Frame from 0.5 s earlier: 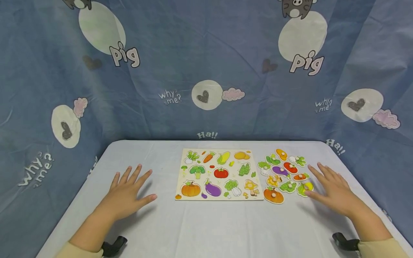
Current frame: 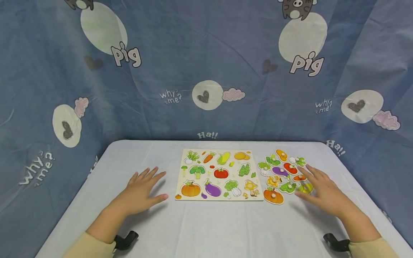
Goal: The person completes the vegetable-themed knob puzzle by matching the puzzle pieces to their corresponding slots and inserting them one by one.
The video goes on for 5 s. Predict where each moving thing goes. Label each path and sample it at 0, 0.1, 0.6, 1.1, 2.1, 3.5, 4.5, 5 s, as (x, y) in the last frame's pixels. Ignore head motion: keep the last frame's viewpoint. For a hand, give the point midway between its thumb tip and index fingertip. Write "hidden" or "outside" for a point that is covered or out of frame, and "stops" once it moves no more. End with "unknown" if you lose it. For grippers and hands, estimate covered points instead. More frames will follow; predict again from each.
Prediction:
orange pumpkin puzzle piece: (274, 196) (274, 196) (274, 196) (274, 196) (273, 195) (273, 194) (250, 189) (233, 187)
left hand: (161, 183) (164, 183) (171, 183) (175, 183) unknown
right hand: (289, 179) (287, 180) (278, 182) (268, 187) (262, 194) (265, 194) (243, 189) (227, 187)

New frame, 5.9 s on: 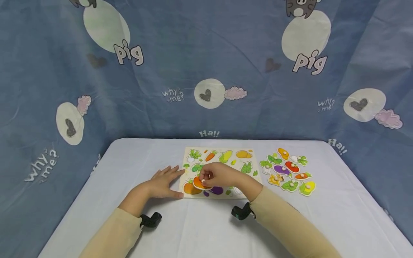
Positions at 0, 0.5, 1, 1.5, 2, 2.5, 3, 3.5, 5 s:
orange pumpkin puzzle piece: (203, 183) (194, 187) stops
right hand: (197, 182) (188, 185) (186, 186) (186, 187) (186, 186) (195, 182) (214, 179) (233, 180) (259, 166)

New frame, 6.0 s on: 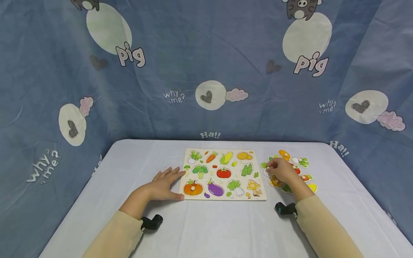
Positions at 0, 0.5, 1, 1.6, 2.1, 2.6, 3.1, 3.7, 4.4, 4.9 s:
green and white cabbage puzzle piece: (268, 168) (268, 167) (260, 174) (248, 182) (237, 187) stops
right hand: (259, 169) (260, 168) (253, 174) (241, 183) (232, 187) (229, 188) (229, 188) (229, 188) (235, 183) (248, 178)

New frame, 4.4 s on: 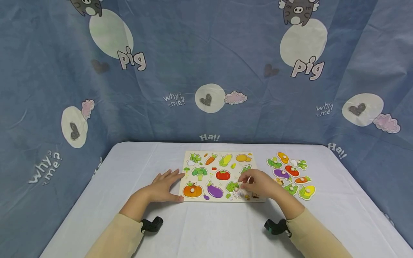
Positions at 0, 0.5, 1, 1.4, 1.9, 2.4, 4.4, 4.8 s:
yellow-orange mushroom puzzle piece: (279, 182) (279, 182) (279, 182) (279, 182) (279, 182) (276, 184) (255, 189) (254, 188)
right hand: (234, 185) (247, 180) (258, 177) (264, 178) (267, 181) (266, 184) (249, 189) (246, 189)

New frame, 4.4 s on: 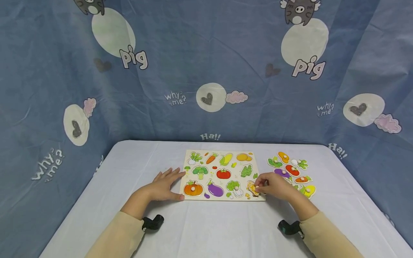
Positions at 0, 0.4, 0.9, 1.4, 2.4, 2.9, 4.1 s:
right hand: (249, 188) (247, 188) (246, 188) (246, 188) (246, 188) (255, 182) (275, 172)

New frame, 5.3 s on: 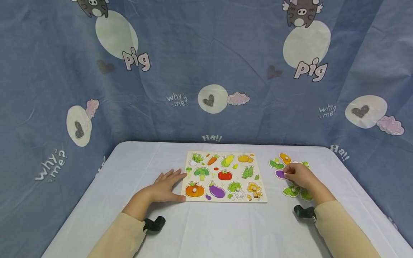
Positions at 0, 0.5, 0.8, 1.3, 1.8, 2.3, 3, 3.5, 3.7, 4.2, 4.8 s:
purple eggplant puzzle piece: (283, 174) (281, 173) (275, 173) (262, 174) (246, 181) (231, 187) (221, 191) (220, 190) stops
right hand: (277, 175) (275, 173) (269, 172) (255, 173) (240, 179) (226, 185) (215, 188) (214, 188) (214, 189) (213, 187) (207, 188)

